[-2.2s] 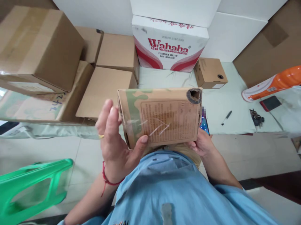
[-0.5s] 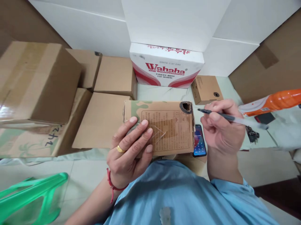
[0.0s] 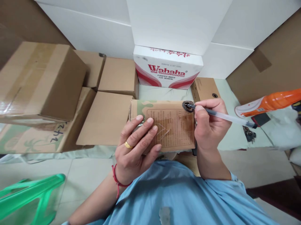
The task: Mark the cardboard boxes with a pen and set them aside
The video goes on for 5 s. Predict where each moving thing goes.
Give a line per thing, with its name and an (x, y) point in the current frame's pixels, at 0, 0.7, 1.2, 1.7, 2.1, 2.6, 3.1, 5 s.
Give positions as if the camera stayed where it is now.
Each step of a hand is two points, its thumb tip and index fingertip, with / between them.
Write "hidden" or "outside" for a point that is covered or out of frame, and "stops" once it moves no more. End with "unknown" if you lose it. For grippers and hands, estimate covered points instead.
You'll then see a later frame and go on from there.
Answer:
black pen: hidden hidden (218, 119) (223, 120) (225, 122) (224, 127) (217, 118) hidden
left hand: (159, 144)/(159, 128) (167, 151)/(160, 129) (167, 151)/(158, 130) (168, 151)/(159, 130) (168, 151)/(158, 130) (167, 152)/(158, 132) (167, 152)/(160, 131) (176, 146)/(164, 131)
right hand: (200, 105)/(197, 108) (208, 108)/(206, 112) (200, 103)/(197, 106) (206, 107)/(203, 111) (207, 109)/(204, 114) (200, 113)/(198, 116) (203, 114)/(202, 119) unknown

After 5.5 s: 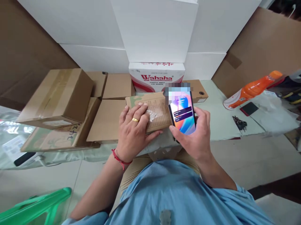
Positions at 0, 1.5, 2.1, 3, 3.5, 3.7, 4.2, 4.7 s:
cardboard box with green print: (150, 112) (182, 96) (216, 119) (215, 110) stops
smartphone: (182, 110) (184, 125) stops
plain cardboard box: (106, 120) (106, 120) (106, 120) (106, 120) (116, 119) (125, 120) (150, 126) (151, 129)
left hand: (164, 130)/(153, 118) (169, 143)/(161, 115) (211, 132)/(209, 116) (128, 134)/(125, 128) unknown
right hand: (172, 125)/(192, 108) (197, 115)/(194, 111) (231, 116)/(233, 113) (191, 131)/(189, 130) (126, 124)/(131, 115) (137, 127)/(139, 119) (164, 143)/(164, 133) (161, 158)/(157, 140)

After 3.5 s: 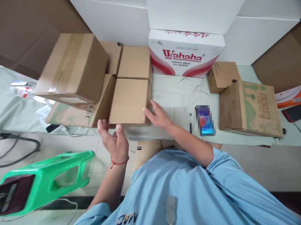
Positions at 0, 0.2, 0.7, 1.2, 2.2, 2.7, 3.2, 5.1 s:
black pen: (190, 123) (190, 123) (190, 123) (190, 123) (190, 123) (190, 123) hidden (192, 133)
plain cardboard box: (130, 103) (141, 105) (167, 116) (167, 119) (163, 131) (141, 117) (175, 122) hidden
right hand: (141, 111)/(147, 100) (153, 116)/(155, 106) (181, 138)/(181, 126) (178, 157)/(179, 139) (193, 149)/(195, 133) (180, 137)/(169, 132) (198, 135)/(183, 128) (191, 131)/(194, 132)

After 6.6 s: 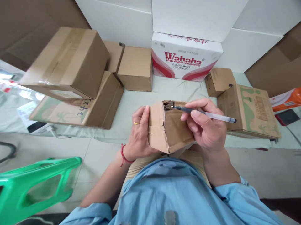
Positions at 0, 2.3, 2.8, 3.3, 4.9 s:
black pen: (205, 114) hidden hidden hidden (189, 125)
smartphone: hidden (203, 120) (204, 124) (206, 126) (203, 124)
plain cardboard box: (172, 126) hidden hidden (171, 115) (149, 124)
right hand: (191, 110)/(187, 107) (197, 127)/(210, 122) (197, 131)/(209, 124) (190, 144)/(220, 125) (216, 123)/(218, 118)

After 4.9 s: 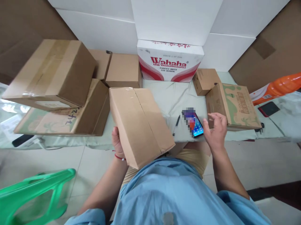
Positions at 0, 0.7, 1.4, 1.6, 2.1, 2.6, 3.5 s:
cardboard box with green print: (233, 106) (233, 106) (237, 115) (235, 117) (244, 113) stops
plain cardboard box: (140, 126) (136, 138) (144, 140) (144, 141) (150, 128) (190, 105) (209, 85)
small cardboard box with black mark: (206, 81) (210, 78) (219, 80) stops
left hand: (116, 126)/(130, 123) (110, 138)/(120, 135) (120, 138)/(129, 134) (121, 139)/(130, 135) (132, 130)/(140, 127) (165, 112)/(163, 106) (155, 132)/(153, 132)
right hand: (204, 120)/(206, 115) (196, 89)/(196, 89) (197, 112)/(192, 109) (207, 120)/(199, 116) (198, 115)/(196, 105) (210, 116)/(201, 113) (212, 88)/(211, 88)

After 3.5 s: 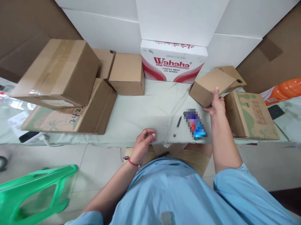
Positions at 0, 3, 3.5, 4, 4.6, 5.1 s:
plain cardboard box: (127, 74) (135, 116) (142, 125) (140, 131) (146, 134) (156, 139)
left hand: (156, 133)/(154, 133) (134, 144)/(141, 138) (141, 147)/(129, 129) unknown
right hand: (214, 90)/(213, 90) (170, 124)/(168, 124) (166, 141)/(166, 130) (169, 148)/(167, 135) (176, 145)/(179, 130) (185, 140)/(191, 123)

